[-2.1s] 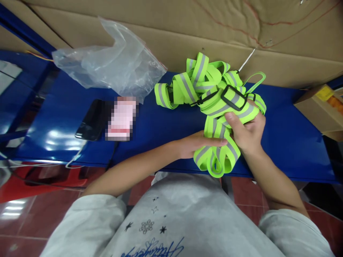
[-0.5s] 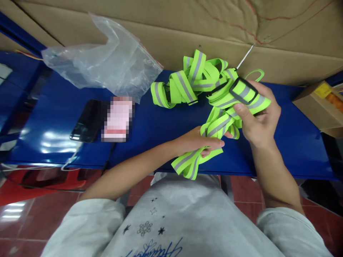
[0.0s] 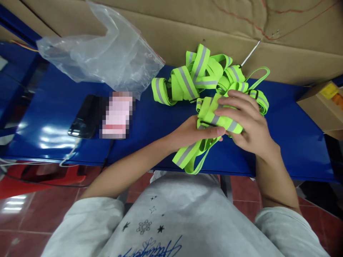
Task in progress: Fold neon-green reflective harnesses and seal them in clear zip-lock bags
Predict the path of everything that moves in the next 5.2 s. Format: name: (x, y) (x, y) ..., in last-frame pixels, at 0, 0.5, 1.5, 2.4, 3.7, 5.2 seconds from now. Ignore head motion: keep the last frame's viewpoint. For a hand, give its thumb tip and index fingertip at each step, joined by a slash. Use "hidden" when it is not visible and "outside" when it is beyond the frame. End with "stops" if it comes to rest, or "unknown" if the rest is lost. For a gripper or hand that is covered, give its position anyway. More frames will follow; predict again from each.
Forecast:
neon-green reflective harness: (212, 125) (216, 123) (204, 114) (200, 106) (232, 106) (226, 122)
bunch of crumpled clear plastic bags: (105, 56) (105, 56) (105, 56) (105, 56) (88, 50) (95, 62)
left hand: (230, 131)/(224, 130) (223, 136)/(225, 127) (217, 112)/(216, 109) (209, 105)/(210, 102) (155, 41)/(157, 43) (212, 141)/(225, 104)
right hand: (220, 137)/(214, 116) (219, 125)/(214, 112) (209, 132)/(205, 103) (202, 127)/(195, 107) (234, 101)/(238, 93) (220, 119)/(230, 106)

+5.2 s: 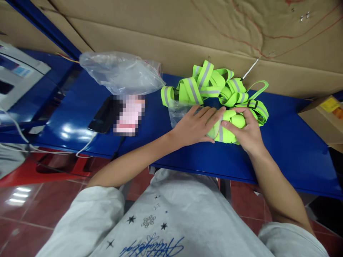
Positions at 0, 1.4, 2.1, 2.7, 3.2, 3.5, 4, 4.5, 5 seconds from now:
neon-green reflective harness: (226, 127) (220, 125) (211, 130) (186, 131) (194, 132) (194, 132) (195, 131) (195, 132) (192, 136)
small clear zip-lock bag: (183, 116) (181, 118) (181, 120) (190, 130) (199, 131) (198, 132) (198, 132) (198, 131) (195, 133)
bunch of crumpled clear plastic bags: (122, 73) (122, 73) (122, 73) (122, 73) (122, 73) (124, 63) (113, 48) (123, 54) (122, 58)
left hand: (212, 144)/(225, 110) (213, 143)/(221, 107) (210, 144)/(219, 113) (218, 136)/(237, 121) (151, 90)/(146, 92) (141, 78)/(137, 78) (110, 53)/(106, 49) (136, 69)/(137, 53) (210, 116)/(210, 117)
right hand: (220, 123)/(230, 113) (219, 121)/(228, 115) (209, 131)/(221, 121) (209, 141)/(213, 145) (224, 122)/(211, 118) (214, 127)/(210, 121) (212, 126)/(210, 124) (217, 126)/(215, 121) (217, 126)/(217, 114)

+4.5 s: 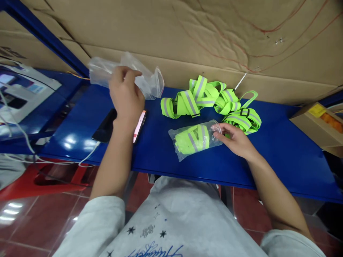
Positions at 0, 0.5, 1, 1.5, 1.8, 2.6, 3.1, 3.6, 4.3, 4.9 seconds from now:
neon-green reflective harness: (192, 139) (189, 144) (190, 140) (191, 140) (193, 143) (195, 145) (197, 148) (198, 150) (198, 154) (199, 156)
small clear zip-lock bag: (196, 138) (193, 140) (193, 136) (194, 136) (196, 138) (197, 140) (199, 143) (201, 146) (201, 150) (202, 153)
left hand: (139, 85)/(140, 73) (205, 125)/(206, 126) (197, 111)/(202, 116) (196, 109)/(203, 115) (200, 112)/(207, 117) (200, 113)/(208, 117) (204, 116)/(212, 120) (210, 123)/(213, 124) (212, 127)/(214, 128) (212, 130)/(216, 129)
right hand: (213, 134)/(211, 129) (213, 133)/(212, 123) (216, 129)/(216, 131) (217, 129)/(219, 133) (217, 130)/(220, 135) (218, 130)/(220, 133) (220, 134)/(221, 136) (218, 135)/(220, 136) (216, 137)/(219, 138) (215, 138)/(217, 140)

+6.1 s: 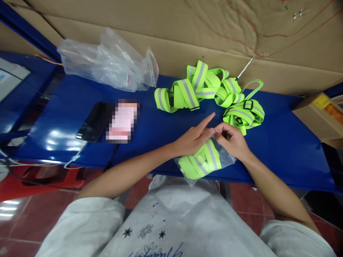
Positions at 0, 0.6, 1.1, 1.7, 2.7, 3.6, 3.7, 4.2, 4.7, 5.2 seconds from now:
neon-green reflective harness: (199, 159) (200, 156) (203, 138) (196, 105) (278, 111) stops
neon-green reflective harness: (245, 114) (245, 114) (245, 114) (245, 114) (245, 114) (203, 143) (205, 141) (210, 143) (219, 135) (213, 119)
small clear zip-lock bag: (204, 156) (203, 152) (207, 132) (197, 98) (279, 107) stops
left hand: (214, 129)/(216, 118) (213, 124)/(207, 127) (212, 128)/(206, 111) (193, 101)/(184, 89) (205, 136)/(212, 131) (203, 117)/(204, 114) (201, 114)/(199, 119) (203, 118)/(202, 120) (204, 137)/(210, 114) (192, 113)/(191, 108)
right hand: (211, 135)/(216, 137) (213, 131)/(211, 130) (230, 121)/(228, 124) (223, 127)/(220, 116) (287, 101)/(296, 98) (200, 147)/(182, 145) (212, 142)/(196, 128) (208, 140)/(204, 129) unknown

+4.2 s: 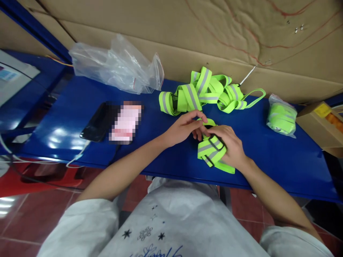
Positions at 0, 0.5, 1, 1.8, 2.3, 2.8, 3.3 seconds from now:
neon-green reflective harness: (213, 148) (221, 140) (216, 123) (208, 128) (213, 143) (209, 145) (210, 145)
left hand: (206, 122)/(205, 124) (206, 141)/(212, 118) (195, 117)/(194, 112) (191, 110)/(190, 105) (205, 133)/(211, 132) (200, 131)/(207, 123) (203, 131)/(208, 124)

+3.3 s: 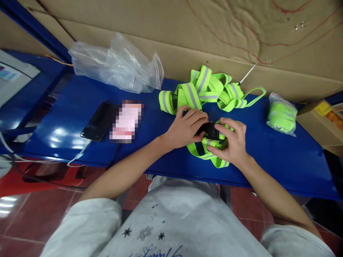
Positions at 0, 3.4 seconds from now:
neon-green reflective harness: (210, 143) (215, 133)
right hand: (206, 145)/(213, 126) (288, 143)/(295, 141)

